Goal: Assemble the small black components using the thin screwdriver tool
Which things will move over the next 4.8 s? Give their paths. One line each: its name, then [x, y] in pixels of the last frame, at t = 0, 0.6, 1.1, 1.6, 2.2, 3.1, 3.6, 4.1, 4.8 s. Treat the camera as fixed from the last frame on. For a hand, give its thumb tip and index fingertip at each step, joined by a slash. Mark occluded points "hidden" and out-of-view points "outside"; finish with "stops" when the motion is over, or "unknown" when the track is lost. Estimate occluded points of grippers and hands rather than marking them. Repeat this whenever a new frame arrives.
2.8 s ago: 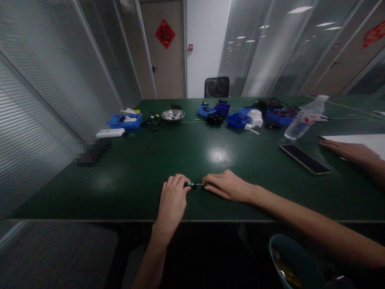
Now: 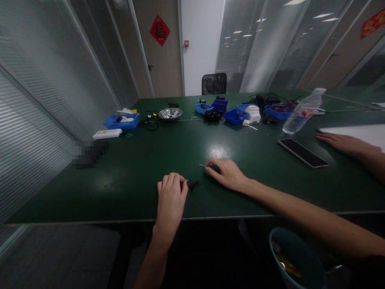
small black plastic housing: [194, 185] [195, 185] [134, 182] [85, 192] [89, 189] stops
tiny green circuit board: [187, 181] hidden hidden hidden [74, 191] hidden hidden [78, 186] [86, 186]
left hand: [183, 182]/[185, 184] [192, 186]/[198, 180] [139, 181]/[138, 179] [91, 185]/[81, 187] [83, 190]/[73, 185] [81, 187]/[74, 182] [82, 187]/[72, 184] [85, 187]/[75, 182] [91, 186]/[85, 185]

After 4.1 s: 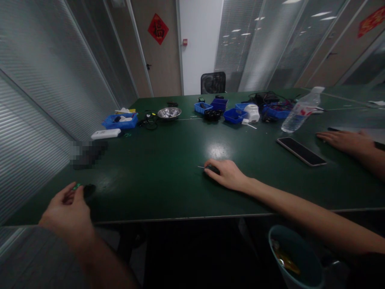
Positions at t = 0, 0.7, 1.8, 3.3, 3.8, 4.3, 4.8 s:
thin screwdriver with black handle: [210, 168] [210, 168] [210, 168] [211, 173] [211, 177] [211, 179] [210, 180]
small black plastic housing: [88, 190] [89, 191] [86, 192] [193, 184] stops
tiny green circuit board: [76, 187] [85, 187] hidden [195, 183] stops
left hand: [84, 188]/[73, 184] [89, 187]/[84, 186] [91, 187]/[89, 187] [194, 185]/[197, 181] [193, 185]/[194, 184] stops
right hand: [206, 171]/[205, 167] [206, 171]/[205, 167] [206, 171]/[205, 168] [208, 177]/[205, 174] [209, 181]/[206, 179] stops

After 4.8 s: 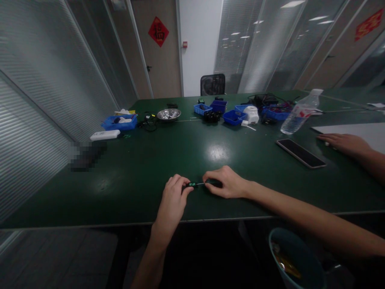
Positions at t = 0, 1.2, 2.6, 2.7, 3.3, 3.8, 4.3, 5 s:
thin screwdriver with black handle: [209, 182] [204, 184] [207, 180] [208, 179] [211, 169] stops
small black plastic housing: [190, 186] [194, 187] [190, 184] [189, 182] [190, 186] [198, 196] [205, 203] [139, 195]
tiny green circuit board: [192, 184] hidden [200, 189] [200, 189] [200, 189] hidden hidden hidden
left hand: [190, 187]/[192, 187] [195, 189]/[194, 191] [190, 185]/[190, 185] [189, 184]/[189, 185] [191, 187]/[190, 188] [202, 197]/[204, 194] [207, 208]/[209, 204] unknown
right hand: [208, 186]/[205, 185] [203, 190]/[200, 186] [204, 183]/[202, 181] [205, 183]/[203, 180] [207, 171]/[206, 170] stops

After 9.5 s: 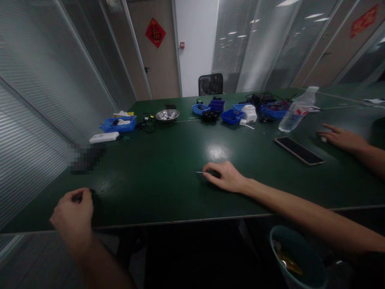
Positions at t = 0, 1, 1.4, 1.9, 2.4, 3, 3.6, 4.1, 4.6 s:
thin screwdriver with black handle: [209, 172] [209, 172] [209, 174] [208, 181] [208, 182] [205, 185] [206, 187] [205, 184] [206, 180]
small black plastic housing: [91, 195] [96, 194] [167, 182] [187, 188] [189, 189] [191, 189] stops
left hand: [88, 190]/[85, 194] [91, 190]/[94, 190] [167, 181]/[170, 180] [190, 189]/[192, 181] [190, 190]/[194, 179] [192, 191]/[195, 178] [193, 191]/[196, 176] [193, 191]/[196, 175] [193, 191]/[194, 172]
right hand: [205, 176]/[204, 173] [205, 176]/[203, 173] [205, 179]/[203, 176] [207, 185]/[205, 185] [207, 187]/[204, 185] [205, 190]/[202, 187] [205, 192]/[202, 189] [204, 190]/[201, 187] [204, 184]/[202, 181]

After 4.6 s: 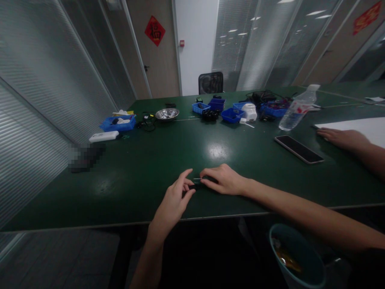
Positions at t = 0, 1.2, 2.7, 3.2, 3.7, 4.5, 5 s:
thin screwdriver with black handle: [206, 178] [210, 166] stops
small black plastic housing: [192, 188] [196, 191] [79, 192] [79, 192] [79, 192] [82, 191] [82, 190]
tiny green circuit board: [196, 181] hidden hidden [61, 199] [65, 193] [85, 183] [87, 182]
left hand: [192, 190]/[194, 171] [199, 193]/[203, 182] [66, 199]/[60, 200] [60, 198]/[54, 196] [73, 193]/[63, 191] [88, 183]/[85, 185] [87, 183]/[86, 183]
right hand: [203, 182]/[201, 180] [205, 167]/[206, 167] stops

